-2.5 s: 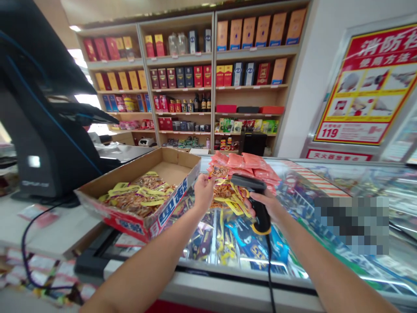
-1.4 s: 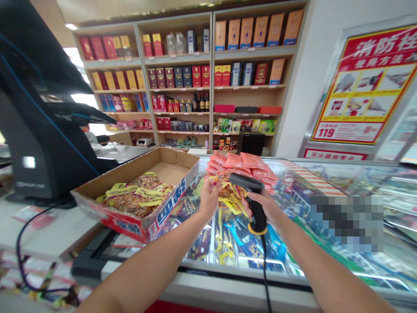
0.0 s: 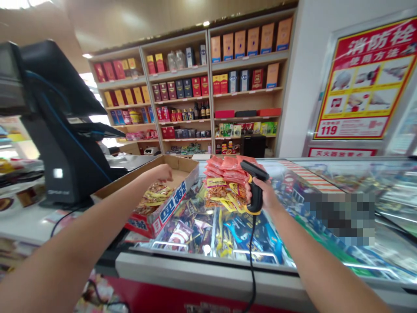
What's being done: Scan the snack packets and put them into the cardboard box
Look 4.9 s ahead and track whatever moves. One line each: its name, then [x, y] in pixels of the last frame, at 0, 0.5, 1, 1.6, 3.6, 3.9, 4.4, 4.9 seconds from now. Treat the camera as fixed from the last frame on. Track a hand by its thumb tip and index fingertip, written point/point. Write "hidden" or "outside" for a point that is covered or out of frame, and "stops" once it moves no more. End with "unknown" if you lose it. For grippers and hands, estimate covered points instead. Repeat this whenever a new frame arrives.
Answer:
black and yellow barcode scanner: [256, 184] [255, 185] [252, 189] [247, 195] [248, 194] [247, 193] [247, 194] [246, 199]
yellow-labelled snack packet: hidden hidden [196, 169] [215, 186] [220, 198] stops
yellow-labelled snack packet: hidden hidden hidden hidden [154, 184] [163, 179] [201, 167] [208, 179]
right hand: [251, 178]/[249, 181] [249, 179]/[248, 182] [246, 182]/[244, 185] [237, 188]/[239, 193] [239, 187]/[240, 191] [238, 187]/[240, 191] [239, 187]/[240, 191] [234, 193]/[240, 201]

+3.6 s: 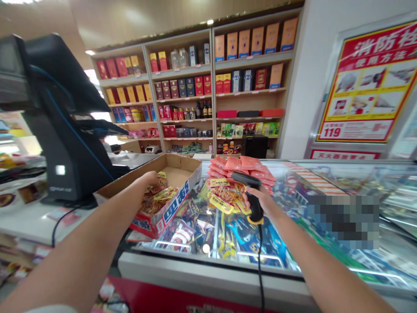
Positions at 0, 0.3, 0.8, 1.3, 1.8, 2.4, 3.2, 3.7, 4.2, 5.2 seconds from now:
black and yellow barcode scanner: [253, 195] [252, 194] [253, 195] [251, 200] [250, 201] [251, 200] [257, 189] [256, 190] [257, 190] [249, 203]
yellow-labelled snack packet: [157, 183] [166, 178] [207, 166] [214, 179] [212, 179] [213, 179] [231, 197] [228, 200] stops
yellow-labelled snack packet: hidden hidden hidden hidden hidden hidden hidden hidden [156, 189] [217, 172]
left hand: [163, 170]/[159, 172] [166, 181]/[163, 176] [205, 168]/[197, 169] [209, 181]/[205, 183] [209, 181]/[206, 184] [209, 182]/[205, 183] [230, 190]/[226, 192] [195, 166]/[189, 166] [165, 162]/[166, 169] [213, 178]/[213, 174]
right hand: [244, 187]/[245, 192] [243, 188]/[245, 192] [244, 188]/[245, 192] [239, 194]/[245, 201] [238, 196]/[242, 201] [239, 195]/[244, 200] [250, 182]/[250, 185] [249, 183]/[248, 186] [249, 184]/[248, 186] [238, 198]/[240, 201]

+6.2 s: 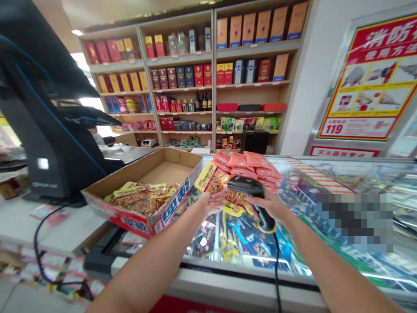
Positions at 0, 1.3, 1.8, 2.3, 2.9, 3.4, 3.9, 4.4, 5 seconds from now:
black and yellow barcode scanner: [257, 201] [264, 190] [263, 191] [262, 192] [262, 193] [258, 198] stops
yellow-labelled snack packet: [212, 181] [201, 210] stops
yellow-labelled snack packet: hidden hidden [159, 193] [183, 186] [216, 176] [209, 219] [211, 229] [213, 232] [216, 186]
left hand: [224, 187]/[220, 189] [190, 167]/[190, 167] [175, 177]/[169, 179] unknown
right hand: [245, 199]/[248, 205] [258, 183]/[255, 184] [257, 184]/[254, 185] [255, 186]/[253, 187] [254, 188]/[253, 190] [249, 194]/[250, 196] [249, 194]/[250, 196] [248, 194]/[246, 194] [250, 195]/[247, 194]

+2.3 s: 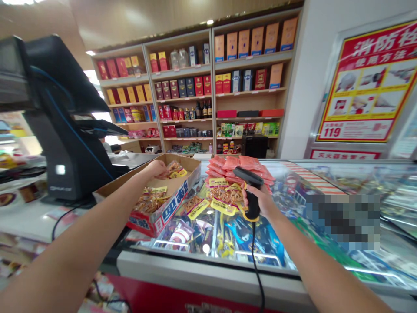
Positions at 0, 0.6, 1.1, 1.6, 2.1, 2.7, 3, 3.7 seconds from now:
black and yellow barcode scanner: [251, 191] [251, 193] [248, 197] [248, 197] [248, 198] stops
yellow-labelled snack packet: [182, 188] [211, 178] [206, 219] [208, 228] [209, 231] [211, 188] [204, 177] [210, 183]
right hand: [245, 186]/[245, 187] [244, 188]/[244, 190] [240, 193]/[241, 196] [240, 194]/[241, 196] [239, 193]/[239, 194] [241, 194]/[239, 194] [239, 195]/[239, 197] [236, 200]/[240, 204]

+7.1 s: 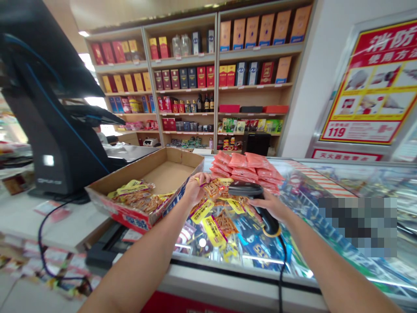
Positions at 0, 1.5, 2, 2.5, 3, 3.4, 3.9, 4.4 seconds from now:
yellow-labelled snack packet: [214, 188] [202, 195] [202, 195] hidden hidden hidden hidden hidden
yellow-labelled snack packet: hidden [163, 193] [204, 167] [217, 186] [208, 188] [214, 186] stops
left hand: [208, 183]/[200, 186] [172, 192]/[171, 185] [206, 165]/[202, 169] [216, 182]/[212, 181] [219, 190]/[215, 185] [209, 181]/[208, 190] [208, 179]/[207, 189] [206, 184]/[206, 186]

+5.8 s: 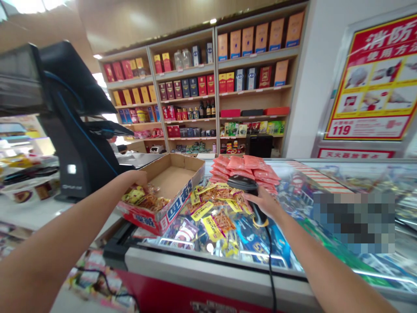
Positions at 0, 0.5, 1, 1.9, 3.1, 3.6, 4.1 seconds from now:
yellow-labelled snack packet: hidden [193, 169] [214, 182] [217, 182] [215, 191] stops
yellow-labelled snack packet: hidden hidden hidden hidden hidden [151, 189] [181, 160]

